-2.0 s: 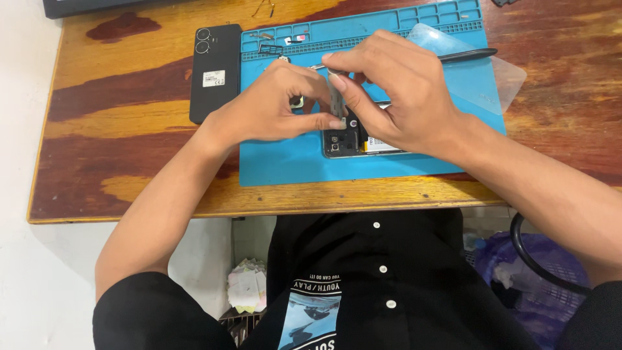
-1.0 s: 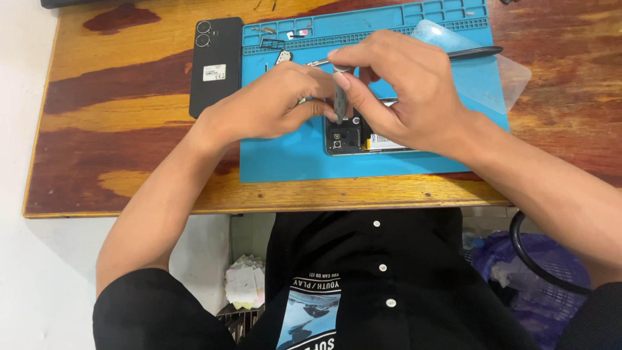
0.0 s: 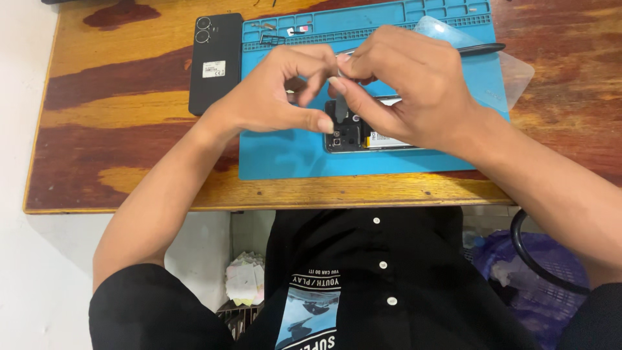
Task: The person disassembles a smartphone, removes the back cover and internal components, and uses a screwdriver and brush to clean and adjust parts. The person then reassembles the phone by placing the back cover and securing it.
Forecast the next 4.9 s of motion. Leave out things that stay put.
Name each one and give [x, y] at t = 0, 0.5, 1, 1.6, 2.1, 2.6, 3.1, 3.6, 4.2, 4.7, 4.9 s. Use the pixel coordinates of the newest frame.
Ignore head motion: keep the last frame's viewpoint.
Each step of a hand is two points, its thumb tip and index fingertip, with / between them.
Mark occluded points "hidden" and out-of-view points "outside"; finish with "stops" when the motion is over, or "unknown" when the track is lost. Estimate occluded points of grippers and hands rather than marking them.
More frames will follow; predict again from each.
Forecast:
grey precision screwdriver: [341, 105] [338, 107] [339, 106] [359, 120] [355, 122] [358, 115] [355, 125] [370, 99] [382, 113] [379, 114] [377, 119]
left hand: [339, 127]/[313, 95] [336, 136]/[317, 99] [334, 136]/[325, 102] [352, 149]/[351, 135] [357, 144]/[353, 132] [356, 137]/[350, 125] [341, 152]/[337, 127] [334, 155]/[346, 126] [344, 152]/[356, 115] [355, 158]/[342, 134] [352, 154]/[348, 131]
right hand: [343, 79]/[356, 74] [336, 87]/[354, 82] [333, 89]/[351, 81] [353, 89]/[371, 82] [348, 93]/[369, 85] [359, 98]/[380, 94] [362, 106]/[382, 101] [359, 107]/[407, 105] [363, 93]/[394, 98] [360, 90]/[396, 99] [362, 89]/[403, 101]

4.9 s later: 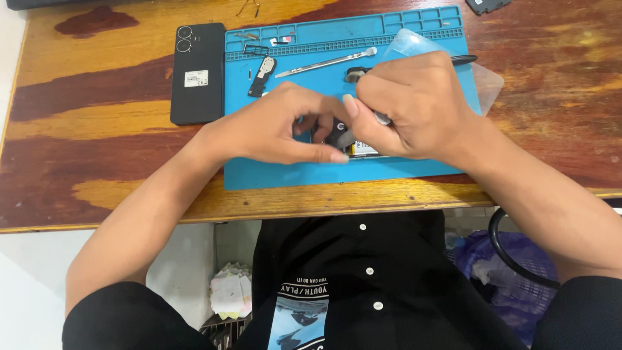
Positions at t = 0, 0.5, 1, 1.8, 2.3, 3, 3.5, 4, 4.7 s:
grey precision screwdriver: [363, 128] [337, 134] [335, 136] hidden hidden hidden hidden hidden hidden
left hand: [341, 163]/[335, 140] [326, 158]/[324, 148] [324, 160]/[324, 146] [336, 155]/[322, 136] [324, 150]/[320, 123] [315, 149]/[326, 138] [313, 164]/[320, 146] [291, 149]/[276, 131] [256, 160]/[301, 129]
right hand: [349, 100]/[388, 111] [333, 103]/[370, 114] [327, 110]/[361, 112] [310, 131]/[340, 125] [313, 122]/[354, 117] [309, 134]/[349, 130] [290, 134]/[320, 127] [276, 118]/[309, 117] [270, 123]/[308, 125]

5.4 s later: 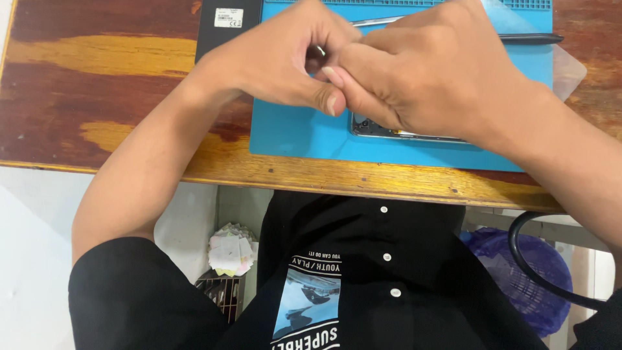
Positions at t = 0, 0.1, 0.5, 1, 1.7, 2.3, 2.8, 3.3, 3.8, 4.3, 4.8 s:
grey precision screwdriver: hidden hidden [402, 82] [452, 63] [506, 41] [510, 45] [498, 58] [482, 64] [480, 73] [473, 92] [478, 90]
opened smartphone with exposed battery: [389, 130] [389, 130] [389, 130] [427, 111] [407, 116] [399, 113] [395, 111] [393, 117] stops
left hand: [337, 124]/[345, 94] [330, 119]/[350, 89] [352, 149]/[368, 76] [365, 149]/[404, 83] [380, 183]/[429, 114] [390, 147]/[426, 112] [393, 150]/[428, 114] [435, 112]/[455, 37] [499, 34]/[467, 39] [520, 52]/[441, 65] [512, 52]/[474, 60]
right hand: [337, 74]/[370, 76] [331, 75]/[370, 79] [391, 36]/[418, 42] unknown

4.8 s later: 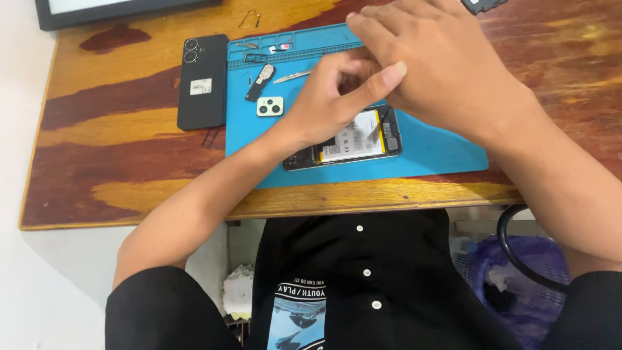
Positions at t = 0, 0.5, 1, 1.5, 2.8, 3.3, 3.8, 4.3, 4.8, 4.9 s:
left hand: [397, 77]/[386, 86] [359, 68]/[394, 85] [384, 110]/[385, 93] [383, 107]/[381, 90] [380, 108]/[374, 93] [386, 104]/[375, 87] [390, 109]/[382, 90] [385, 93]/[376, 88] [390, 105]/[394, 89] [395, 105]/[398, 89]
right hand: [369, 68]/[358, 20] [375, 73]/outside [373, 54]/outside [367, 55]/outside [365, 70]/[324, 46] [366, 68]/[326, 40] [367, 66]/[325, 53] [367, 49]/[346, 42] [377, 50]/[347, 52] [377, 47]/[346, 51]

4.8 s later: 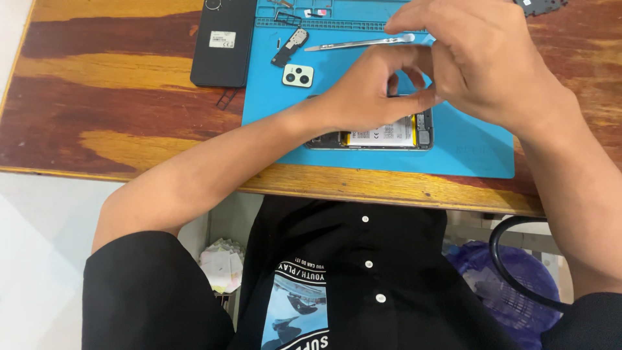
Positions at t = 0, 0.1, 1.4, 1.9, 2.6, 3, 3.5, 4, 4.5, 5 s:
grey precision screwdriver: [434, 97] [434, 92] [442, 85] [437, 98] [433, 103] hidden hidden hidden hidden hidden
left hand: [433, 96]/[439, 80] [437, 97]/[442, 81] [447, 105]/[451, 74] [440, 114]/[431, 107] [434, 117]/[423, 110] [434, 125]/[422, 112] [426, 124]/[419, 88] [427, 134]/[425, 83] [429, 135]/[427, 82] [423, 133]/[428, 68]
right hand: [439, 34]/[412, 29] [440, 31]/[411, 27] [476, 19]/[426, 21] [451, 39]/[407, 30] [449, 42]/[403, 31] [436, 54]/[395, 41] [417, 84]/[388, 64] [428, 83]/[388, 63] [422, 82]/[390, 64] [431, 77]/[395, 59]

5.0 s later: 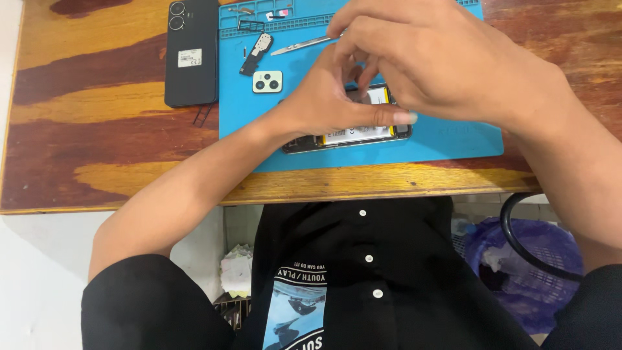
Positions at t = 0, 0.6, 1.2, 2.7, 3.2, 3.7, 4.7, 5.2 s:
left hand: [400, 120]/[397, 50] [403, 125]/[397, 70] [403, 113]/[392, 94] [397, 100]/[393, 72] [395, 95]/[393, 60] [392, 98]/[393, 98] stops
right hand: [389, 63]/[346, 52] [380, 63]/[344, 46] [382, 59]/[351, 49] [386, 65]/[363, 60] [386, 65]/[362, 59] [383, 66]/[362, 61] [374, 71]/[359, 63] [381, 70]/[360, 66]

